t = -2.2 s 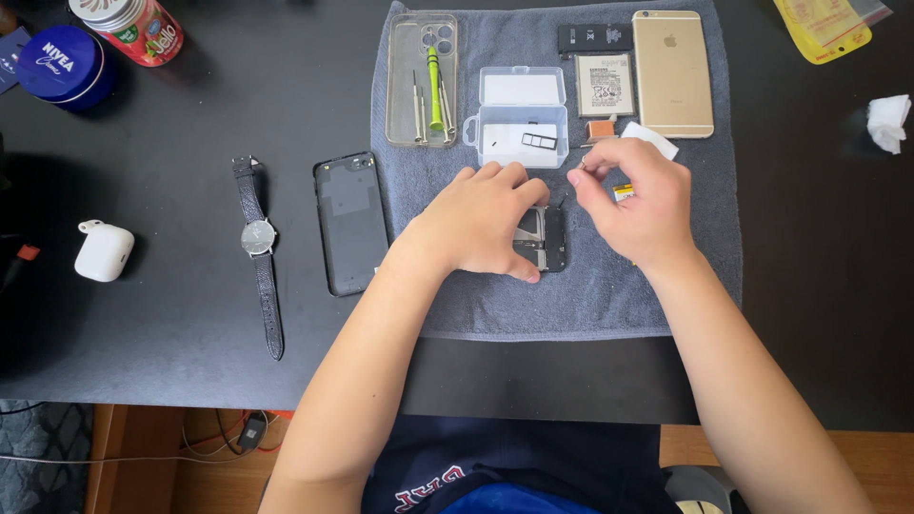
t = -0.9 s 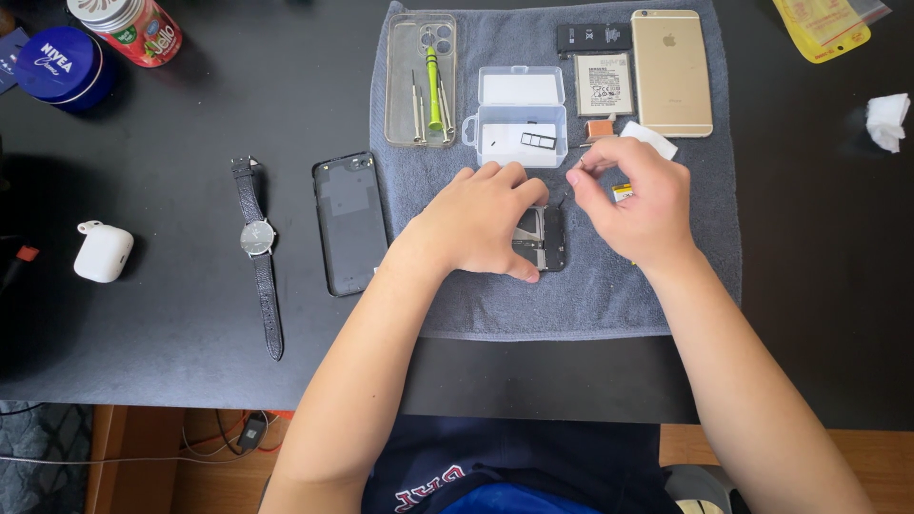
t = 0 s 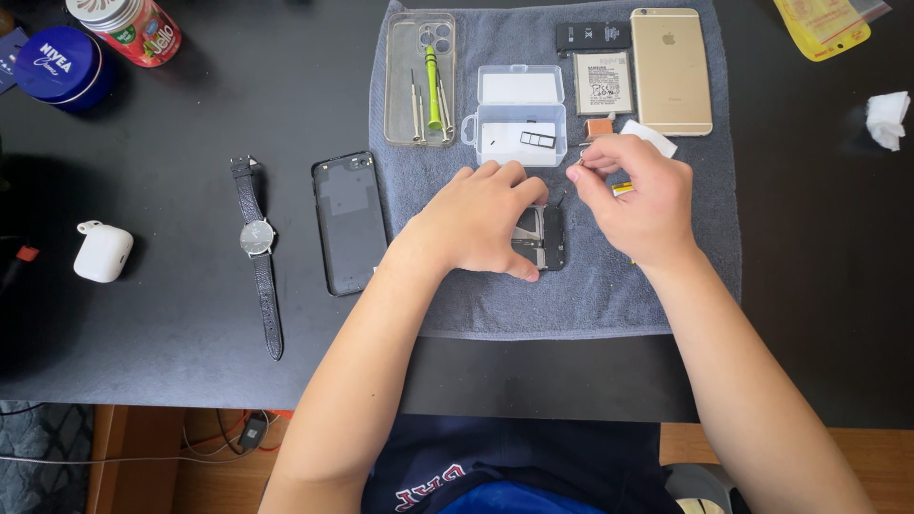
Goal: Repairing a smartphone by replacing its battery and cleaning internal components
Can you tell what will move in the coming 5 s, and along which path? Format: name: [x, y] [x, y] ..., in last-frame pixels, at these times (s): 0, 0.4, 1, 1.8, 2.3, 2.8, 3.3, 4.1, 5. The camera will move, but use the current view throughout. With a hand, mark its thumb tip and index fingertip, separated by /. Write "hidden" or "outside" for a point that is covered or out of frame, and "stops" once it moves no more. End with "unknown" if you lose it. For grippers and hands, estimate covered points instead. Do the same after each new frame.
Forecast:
thin silver screwdriver: [571, 176] [576, 174] [591, 171] [588, 172] [587, 172] [591, 171] [589, 172] [618, 157] [618, 158]
left hand: [535, 281]/[539, 206] [540, 277]/[542, 203] [547, 185]/[503, 129] [529, 160]/[496, 134] [479, 138]/[499, 152] [476, 128]/[487, 140] [480, 126]/[487, 134] [540, 196]/[543, 198] [496, 175]/[512, 172]
right hand: [577, 165]/[587, 159] [584, 156]/[597, 152] [597, 150]/[617, 143] [590, 154]/[605, 147] [595, 158]/[603, 149] [597, 160]/[602, 152] [598, 158]/[603, 150] [633, 127]/[654, 120] [632, 131]/[655, 123]

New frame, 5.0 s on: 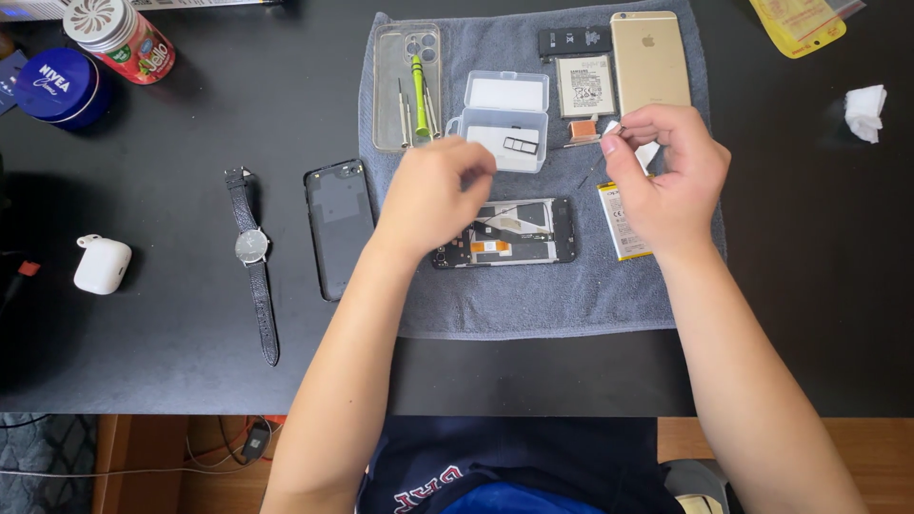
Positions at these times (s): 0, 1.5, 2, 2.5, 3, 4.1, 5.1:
left hand: [482, 179]/[497, 175] [504, 188]/[507, 189] [503, 171]/[518, 166] [543, 201]/[556, 184] [558, 200]/[565, 185] [559, 200]/[568, 187] [562, 200]/[574, 186]
right hand: [611, 132]/[633, 124] [609, 131]/[630, 122] [608, 134]/[629, 125] [622, 134]/[649, 123] [614, 139]/[644, 126] [622, 133]/[657, 133] [629, 132]/[661, 130]

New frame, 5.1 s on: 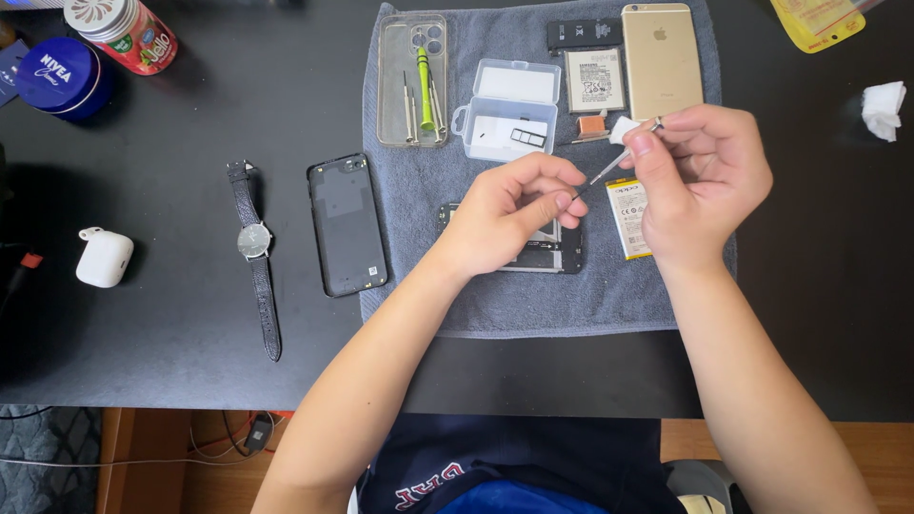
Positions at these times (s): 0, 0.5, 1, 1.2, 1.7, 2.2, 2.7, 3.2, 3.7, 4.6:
thin silver screwdriver: [620, 158] [624, 152] [618, 158] [609, 172] [587, 206] [592, 216] [589, 219] [586, 216] [580, 202] [582, 201]
opened smartphone with exposed internals: [528, 250] [528, 250] [528, 250] [528, 250] [528, 250] [528, 250] [541, 242] [541, 239] [536, 226] [535, 228]
left hand: [568, 198]/[580, 184] [568, 201]/[570, 177] [568, 202]/[572, 178] [574, 209]/[578, 187] [578, 240]/[578, 231] [576, 241]/[576, 239] [545, 226]/[573, 211] [542, 279]/[557, 198] [544, 267]/[537, 195] [546, 268]/[537, 193]
right hand: [639, 129]/[672, 127] [650, 123]/[683, 125] [637, 131]/[671, 132] [626, 145]/[653, 145] [591, 191]/[594, 198] [602, 206]/[601, 212] [599, 210]/[600, 213] [591, 209]/[596, 209] [586, 194]/[589, 200] [589, 197]/[593, 195]

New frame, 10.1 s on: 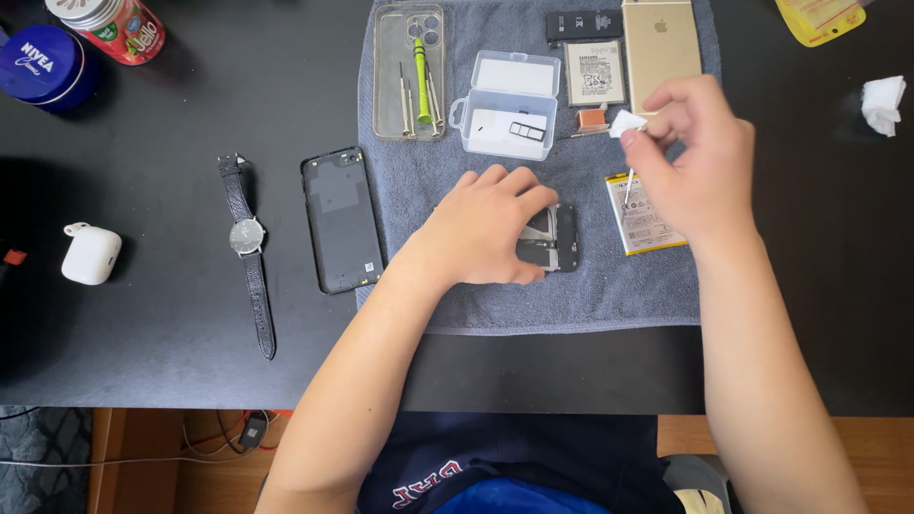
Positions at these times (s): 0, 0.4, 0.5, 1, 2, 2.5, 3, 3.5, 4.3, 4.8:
thin silver screwdriver: [631, 178] [597, 211] [594, 216] [581, 214] stops
opened smartphone with exposed internals: [538, 238] [526, 241] [525, 240] [521, 239] [511, 240] stops
white battery with yellow edges: [646, 217] [646, 217] [646, 217] [646, 217] [636, 225] [620, 229] [632, 186] [631, 188] stops
left hand: [538, 279]/[552, 202] [493, 277]/[531, 205] [492, 276]/[533, 205] [477, 210]/[511, 182] [486, 213]/[468, 173] [476, 196]/[474, 171] [471, 187]/[476, 165] [479, 196]/[478, 164] [409, 138]/[412, 136] [469, 176]/[462, 171]
right hand: [629, 136]/[648, 115] [590, 187]/[586, 157] [589, 183]/[585, 155] [618, 163]/[644, 158] [604, 199]/[644, 179] [625, 202]/[621, 201] [652, 157]/[632, 140] [647, 167]/[639, 149] [643, 133]/[646, 128] [632, 142]/[640, 126]

